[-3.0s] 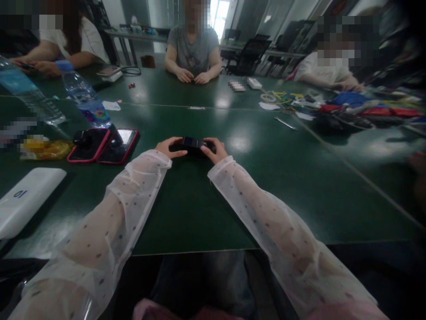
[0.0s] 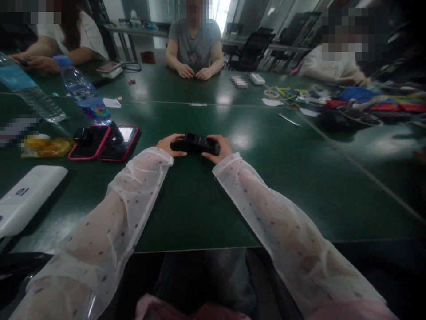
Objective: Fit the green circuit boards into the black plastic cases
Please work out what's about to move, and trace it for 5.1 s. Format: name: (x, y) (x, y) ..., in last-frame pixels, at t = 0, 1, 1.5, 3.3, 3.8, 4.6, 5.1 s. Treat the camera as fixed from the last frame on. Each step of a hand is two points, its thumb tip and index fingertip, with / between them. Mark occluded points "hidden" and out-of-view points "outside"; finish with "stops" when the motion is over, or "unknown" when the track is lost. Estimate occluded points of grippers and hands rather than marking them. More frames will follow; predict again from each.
black plastic case cover: (201, 144) (200, 149) (200, 150) (219, 130) (223, 136) stops
left hand: (185, 155)/(185, 137) (189, 150)/(187, 138) (188, 146)/(187, 138) (188, 154)/(186, 141) stops
right hand: (203, 155)/(206, 139) (203, 151)/(206, 143) (202, 152)/(205, 144) (218, 137)/(227, 129) (221, 141)/(230, 132) (223, 139)/(232, 132) (221, 142)/(229, 131)

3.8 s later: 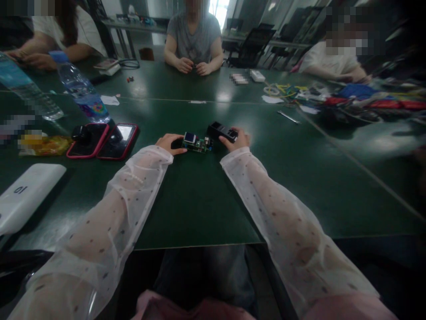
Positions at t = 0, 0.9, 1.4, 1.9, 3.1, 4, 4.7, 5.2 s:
black plastic case cover: (222, 133) (223, 133) (221, 130) (204, 134) (199, 144) (198, 147) (200, 140) (202, 139)
green circuit board in black base: (192, 142) (192, 142) (192, 143) (190, 146) (190, 147) (190, 151) (190, 145) (188, 145)
left hand: (186, 152)/(185, 138) (184, 151)/(185, 137) (185, 151)/(185, 138) (185, 150)/(184, 138) (187, 143)/(187, 136) (187, 150)/(187, 138) (189, 148)/(186, 134) (185, 151)/(184, 136)
right hand: (221, 138)/(230, 129) (223, 136)/(232, 129) (221, 139)/(229, 128) (205, 143)/(212, 129) (201, 150)/(205, 139) (202, 148)/(203, 142) (205, 139)/(206, 137) (202, 147)/(207, 134)

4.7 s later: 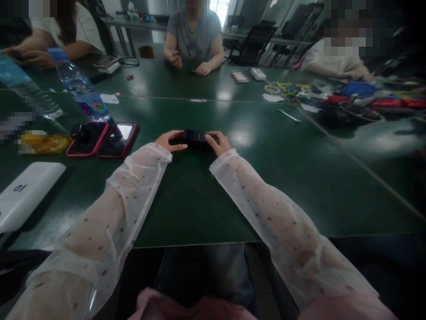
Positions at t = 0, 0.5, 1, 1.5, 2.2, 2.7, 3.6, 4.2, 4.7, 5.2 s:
black plastic case cover: (200, 139) (202, 138) (224, 128) (222, 132) (222, 132) (223, 132) (201, 141) (199, 142) stops
right hand: (204, 138)/(206, 135) (201, 145)/(207, 132) (223, 136)/(233, 126) (220, 139)/(230, 128) (224, 134)/(231, 127) (223, 142)/(231, 129) (204, 152)/(206, 135) (204, 144)/(206, 136) (202, 146)/(205, 137) (201, 148)/(205, 138)

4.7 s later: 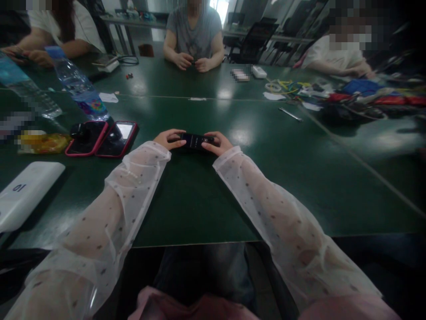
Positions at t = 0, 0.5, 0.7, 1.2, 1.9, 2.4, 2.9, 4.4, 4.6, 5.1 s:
black plastic case cover: (198, 141) (198, 142) (198, 143) (199, 141) (201, 138) (203, 137) (226, 124) (204, 131) (203, 132) (200, 140)
left hand: (186, 142)/(185, 132) (186, 146)/(185, 134) (186, 147)/(186, 135) (186, 139)/(187, 133) (187, 143)/(185, 132) (185, 150)/(184, 133) (184, 150)/(185, 134) (188, 150)/(183, 136) (188, 151)/(183, 136) (186, 138)/(183, 131)
right hand: (201, 144)/(205, 136) (201, 146)/(204, 137) (201, 147)/(205, 138) (201, 145)/(205, 138) (201, 144)/(207, 135) (201, 146)/(207, 133) (222, 132)/(233, 123) (207, 140)/(214, 126) (206, 143)/(211, 130) (202, 153)/(205, 137)

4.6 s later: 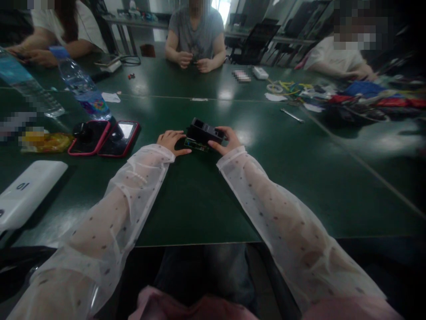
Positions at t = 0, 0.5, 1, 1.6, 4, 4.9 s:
black plastic case cover: (206, 132) (203, 140) (202, 142) (202, 145) stops
left hand: (191, 151)/(186, 136) (189, 138)/(186, 131) (190, 141)/(187, 132) (191, 146)/(189, 134) (190, 135)/(189, 140) (191, 135)/(192, 139)
right hand: (209, 143)/(215, 130) (205, 153)/(208, 137) (205, 146)/(208, 139) stops

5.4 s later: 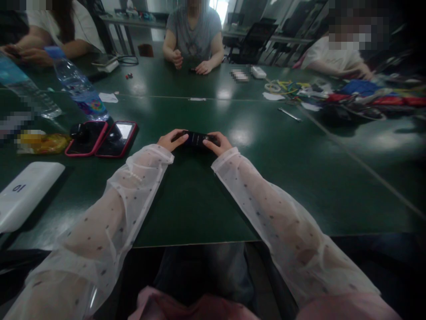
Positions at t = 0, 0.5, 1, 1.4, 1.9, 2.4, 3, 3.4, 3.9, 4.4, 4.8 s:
black plastic case cover: (200, 140) (199, 140) (213, 124) (219, 130) (218, 132) (217, 132) (201, 137) (200, 142) (200, 142) (201, 145) (201, 147)
left hand: (188, 135)/(188, 132) (188, 150)/(184, 133) stops
right hand: (203, 142)/(206, 138) (198, 150)/(204, 136) (212, 133)/(217, 123) (218, 139)/(227, 128) (215, 142)/(226, 126) (217, 143)/(225, 129) (202, 149)/(207, 133) (201, 154)/(203, 138) (207, 136)/(206, 138) (206, 140)/(208, 138) (207, 141)/(210, 138)

